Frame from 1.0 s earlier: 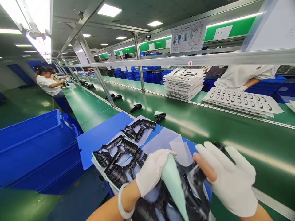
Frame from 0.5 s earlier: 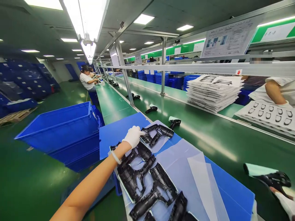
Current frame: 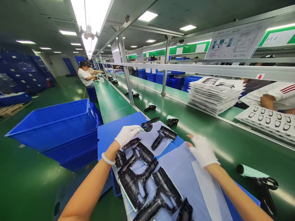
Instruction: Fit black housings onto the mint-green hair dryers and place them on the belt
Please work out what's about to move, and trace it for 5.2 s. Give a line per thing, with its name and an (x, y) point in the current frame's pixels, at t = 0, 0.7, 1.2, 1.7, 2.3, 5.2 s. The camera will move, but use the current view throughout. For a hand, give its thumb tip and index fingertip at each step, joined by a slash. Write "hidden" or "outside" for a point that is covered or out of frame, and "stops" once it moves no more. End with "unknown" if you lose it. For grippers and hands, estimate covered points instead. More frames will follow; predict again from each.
mint-green and black hair dryer: (165, 134) (192, 159) (238, 199) (209, 219) (203, 215) outside
black housing half: (148, 125) (138, 140) (175, 168) (212, 204) outside hidden
left hand: (141, 127)/(141, 131) (138, 149)/(133, 135) (164, 169)/(165, 161) (190, 183)/(197, 175) (199, 193)/(210, 181) outside/(216, 194)

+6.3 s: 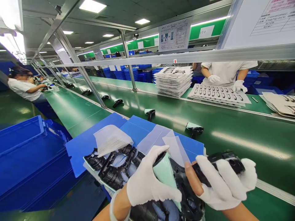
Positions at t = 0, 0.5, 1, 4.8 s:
mint-green and black hair dryer: (180, 184) (185, 187) (223, 134) (178, 124)
black housing half: (189, 184) (192, 189) (226, 135) (180, 126)
mint-green and black hair dryer: hidden hidden (180, 199) (186, 182)
left hand: (183, 204)/(168, 148) (170, 165)/(174, 150) (140, 217)/(146, 215) (185, 206)/(168, 155)
right hand: (189, 164)/(189, 165) (187, 167)/(189, 156) (222, 141)/(228, 143) unknown

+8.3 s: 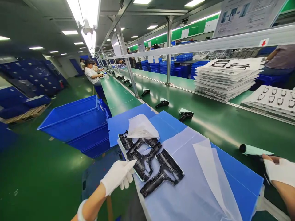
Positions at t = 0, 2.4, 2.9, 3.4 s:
mint-green and black hair dryer: (259, 155) (275, 159) stops
mint-green and black hair dryer: (166, 170) (212, 202) (214, 207) (235, 205)
left hand: (138, 159)/(134, 175) (205, 177)/(219, 185) outside/(222, 183) (210, 216)/(203, 165)
right hand: (254, 155)/(263, 168) (217, 206)/(203, 194) unknown

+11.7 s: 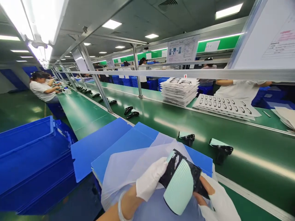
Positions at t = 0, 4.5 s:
mint-green and black hair dryer: (181, 184) (189, 204)
left hand: (170, 161)/(177, 168) (192, 216)/(174, 163)

